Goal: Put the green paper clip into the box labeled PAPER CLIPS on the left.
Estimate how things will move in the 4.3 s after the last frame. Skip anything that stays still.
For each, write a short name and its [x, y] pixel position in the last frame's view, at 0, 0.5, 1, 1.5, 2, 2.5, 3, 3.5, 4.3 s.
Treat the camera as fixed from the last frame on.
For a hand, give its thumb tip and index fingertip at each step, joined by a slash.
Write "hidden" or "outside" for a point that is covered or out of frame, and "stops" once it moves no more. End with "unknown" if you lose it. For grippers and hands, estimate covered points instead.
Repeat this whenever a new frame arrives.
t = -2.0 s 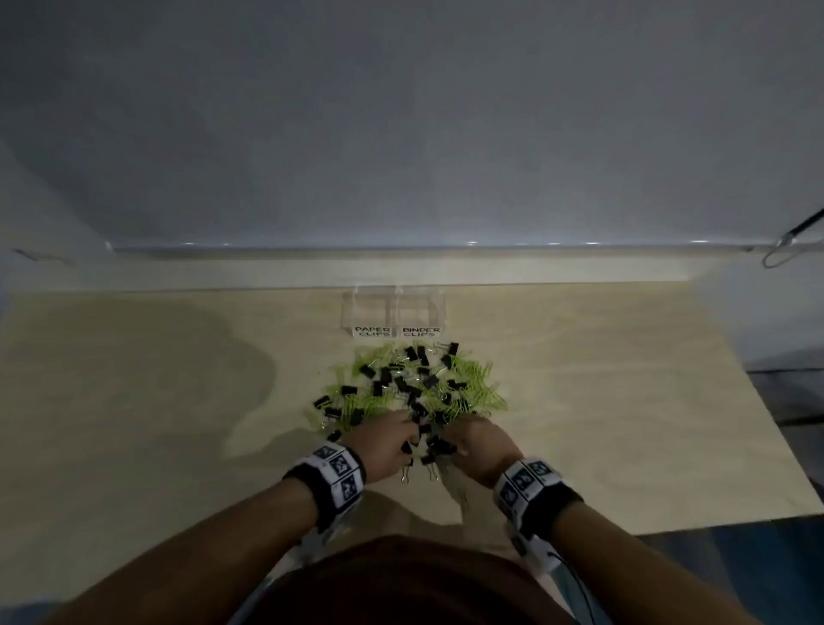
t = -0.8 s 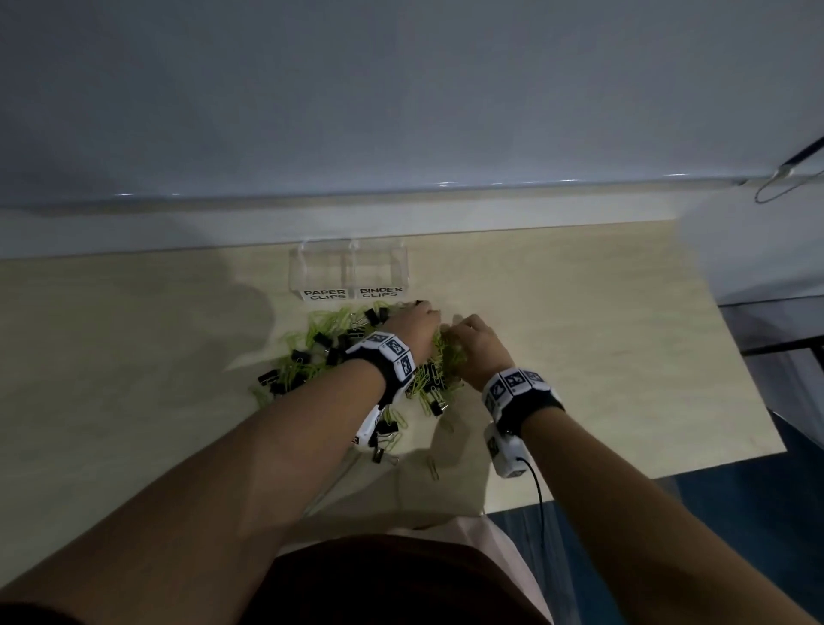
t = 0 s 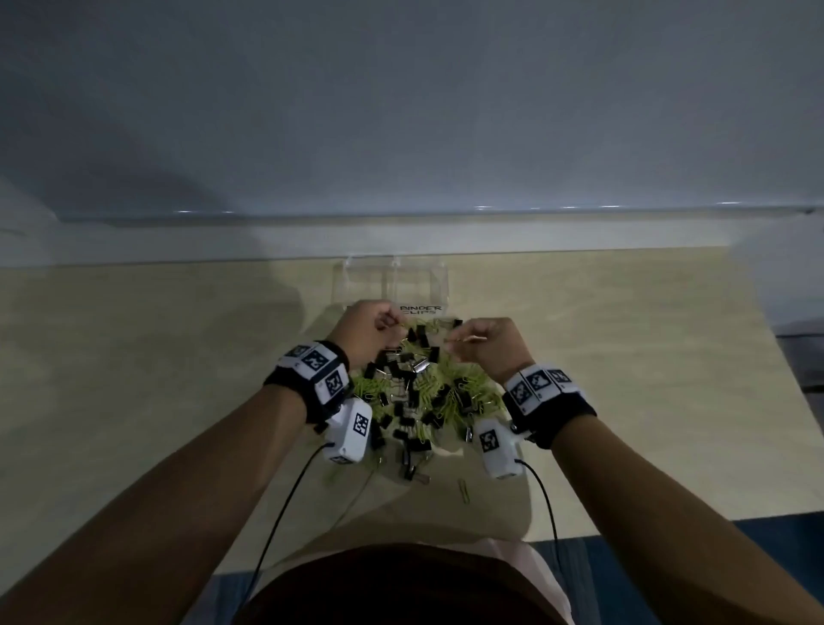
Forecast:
bunch of green paper clips: [444, 338] [372, 284] [369, 294] stops
left hand: [405, 329]/[407, 325] [362, 280]/[362, 270] [449, 373]/[484, 363] [436, 373]/[440, 375] [421, 339]/[419, 340] [361, 263]/[354, 262] [466, 398]/[470, 384] [460, 387]/[460, 362] [465, 381]/[465, 384]
right hand: [448, 350]/[449, 344] [380, 281]/[373, 277] [502, 390]/[477, 353] [491, 385]/[490, 384] [481, 364]/[480, 365] [381, 281]/[378, 272] [484, 387]/[460, 363] [509, 403]/[487, 364] [499, 394]/[490, 393]

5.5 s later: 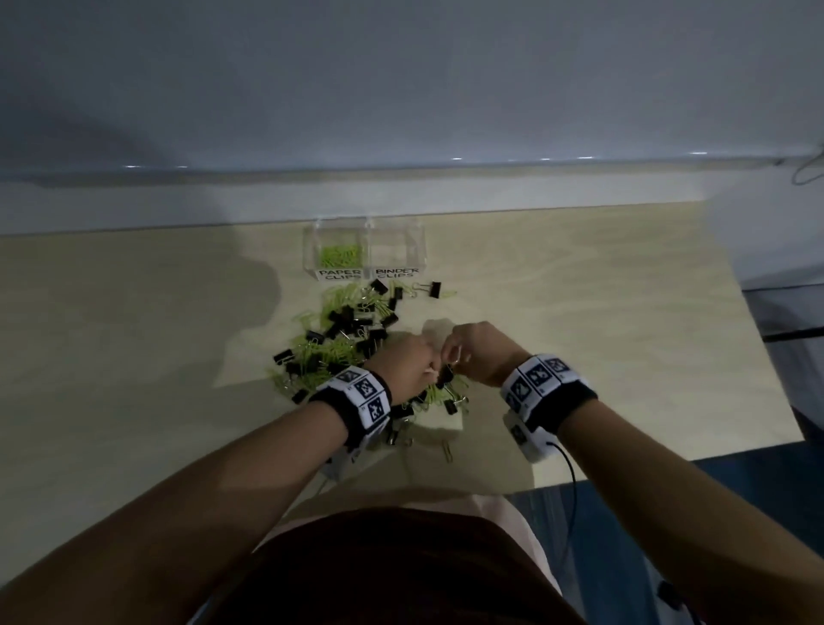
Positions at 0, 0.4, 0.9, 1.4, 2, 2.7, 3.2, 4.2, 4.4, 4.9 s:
black binder clip: [445, 376] [447, 379] [471, 339] [492, 304] stops
black binder clip: [451, 406] [451, 406] [451, 406] [448, 415] [473, 373] [500, 327] stops
left hand: [437, 375]/[438, 370] [440, 385]/[441, 376] [433, 378]/[453, 369] [434, 369]/[443, 360] [407, 338]/[420, 326] [366, 308]/[368, 301] [414, 348]/[400, 338] [405, 372]/[410, 354] [406, 376]/[410, 360] [358, 336]/[355, 320]
right hand: [460, 363]/[446, 366] [458, 378]/[448, 368] [483, 314]/[486, 323] [452, 425]/[442, 406] [484, 336]/[493, 333] [413, 359]/[418, 356] [485, 299]/[487, 290] [452, 360]/[451, 362] [415, 410]/[411, 393] [416, 418]/[411, 405]

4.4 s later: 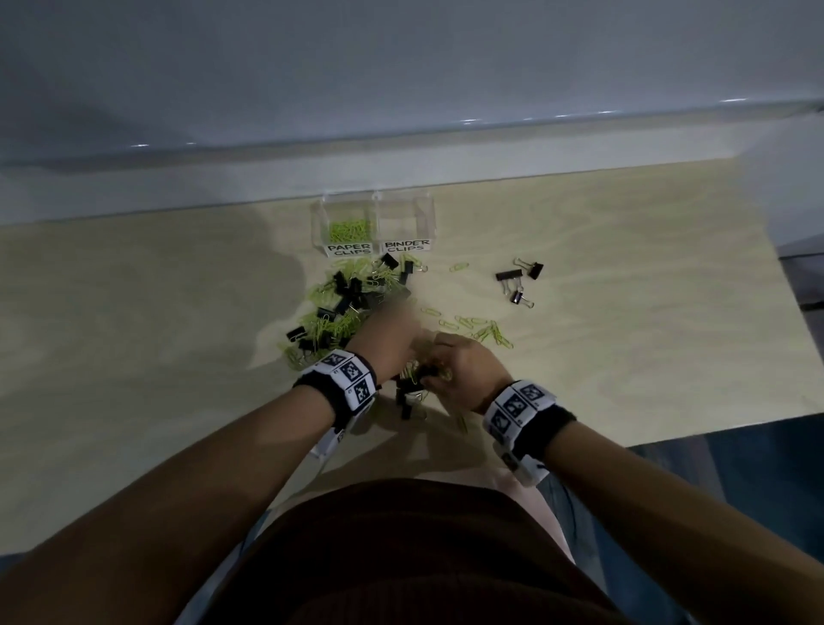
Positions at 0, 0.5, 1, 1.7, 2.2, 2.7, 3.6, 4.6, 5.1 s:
black binder clip: [427, 371] [428, 381] [471, 348] [526, 305] stops
black binder clip: hidden hidden hidden [405, 386] [488, 326] [497, 324] [513, 321] stops
bunch of green paper clips: hidden [474, 328] [474, 328] [474, 328] hidden hidden [440, 333] [416, 260] hidden
left hand: [418, 349]/[422, 333] [368, 310]/[365, 294] [420, 394]/[415, 380] [395, 384]/[387, 374] [379, 384]/[380, 373] [399, 394]/[407, 384] [431, 350]/[432, 309] [370, 251]/[369, 250] [358, 239]/[363, 226]
right hand: [428, 382]/[423, 366] [429, 391]/[424, 378] [517, 309]/[523, 304] [403, 394]/[396, 374] [485, 333]/[480, 331] [507, 339]/[501, 329] [457, 352]/[434, 322] [422, 266]/[421, 258] [389, 222]/[374, 212]

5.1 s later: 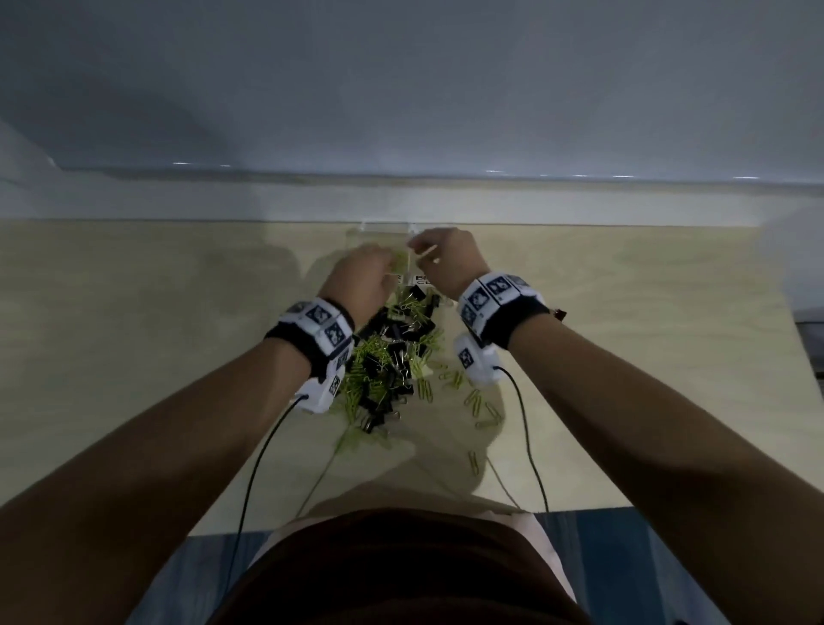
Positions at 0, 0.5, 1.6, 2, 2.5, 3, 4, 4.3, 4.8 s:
left hand: [395, 272]/[400, 260] [436, 372]/[453, 365] [439, 384]/[436, 332] [439, 366]/[444, 354] [429, 351]/[424, 350] [385, 239]/[383, 235] [412, 319]/[412, 326] [434, 358]/[433, 339] [399, 340]/[404, 330]
right hand: [424, 258]/[411, 246] [477, 433]/[463, 370] [455, 407]/[470, 354] [460, 371]/[451, 363] [465, 332]/[460, 328] [417, 257]/[409, 249] [534, 315]/[526, 318] [468, 324]/[468, 317] [481, 316]/[475, 315]

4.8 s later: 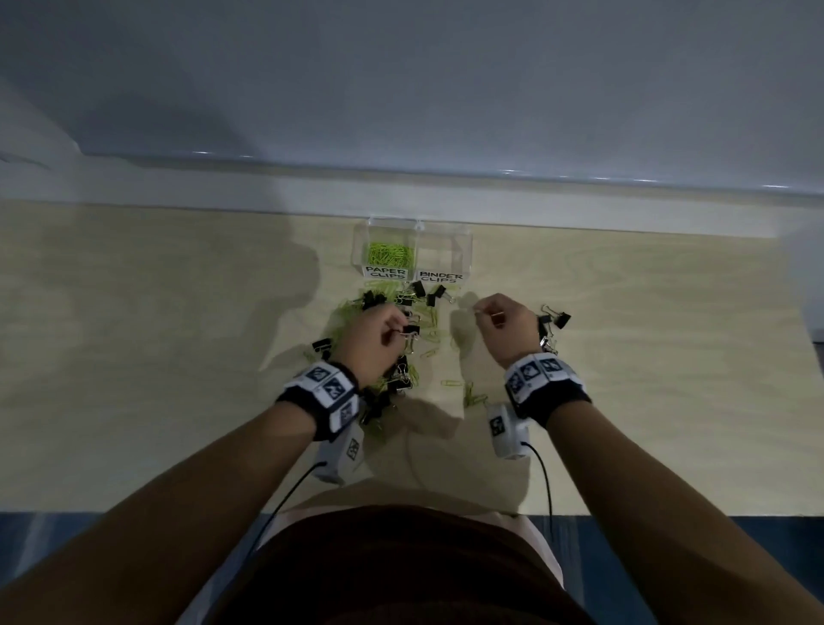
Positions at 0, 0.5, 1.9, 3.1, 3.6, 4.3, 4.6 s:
left hand: [400, 333]/[405, 324] [346, 305]/[351, 292] [372, 313]/[378, 299] [387, 330]/[384, 328] [335, 304]/[336, 287] [495, 318]/[523, 312] [464, 312]/[496, 291]
right hand: [483, 315]/[477, 313] [479, 307]/[465, 296] [433, 319]/[437, 312] [414, 353]/[403, 329] [433, 360]/[409, 338] [555, 351]/[554, 346] [536, 327]/[538, 322]

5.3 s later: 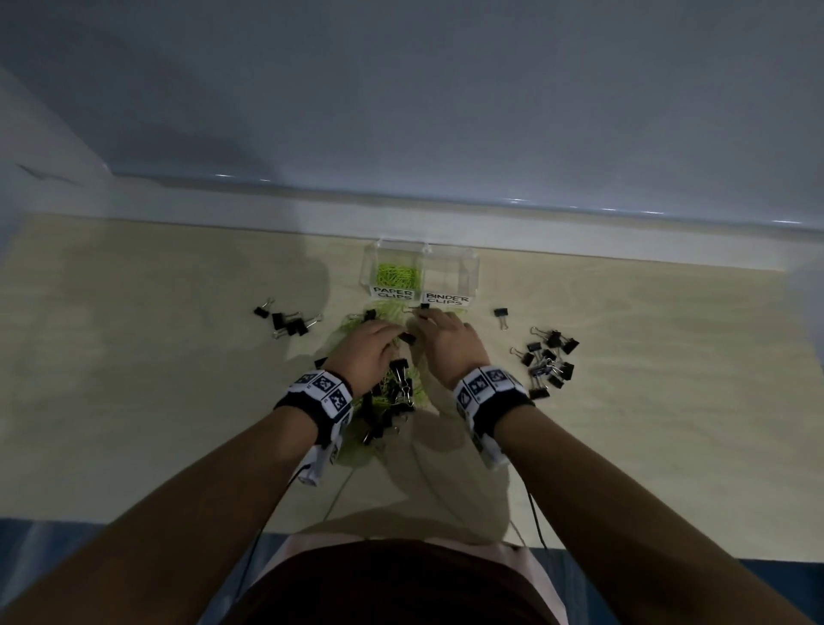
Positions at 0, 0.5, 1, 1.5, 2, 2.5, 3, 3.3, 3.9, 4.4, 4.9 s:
black binder clip: hidden hidden hidden hidden hidden [338, 315] [304, 288] stops
left hand: [392, 342]/[403, 322] [425, 339]/[409, 334] [423, 356]/[426, 341] [365, 343]/[358, 331] [366, 334]/[376, 305] [348, 319]/[343, 316] [368, 341]/[366, 328] [362, 342]/[366, 338] [377, 358]/[385, 345] [403, 370]/[408, 360] [418, 410]/[421, 362]
right hand: [424, 345]/[414, 326] [450, 340]/[442, 334] [528, 353]/[525, 353] [428, 351]/[418, 343] [373, 340]/[374, 323] [379, 339]/[372, 330] [486, 324]/[487, 323] [515, 352]/[511, 347] [395, 366]/[398, 362] [502, 358]/[499, 346] [442, 391]/[433, 355]

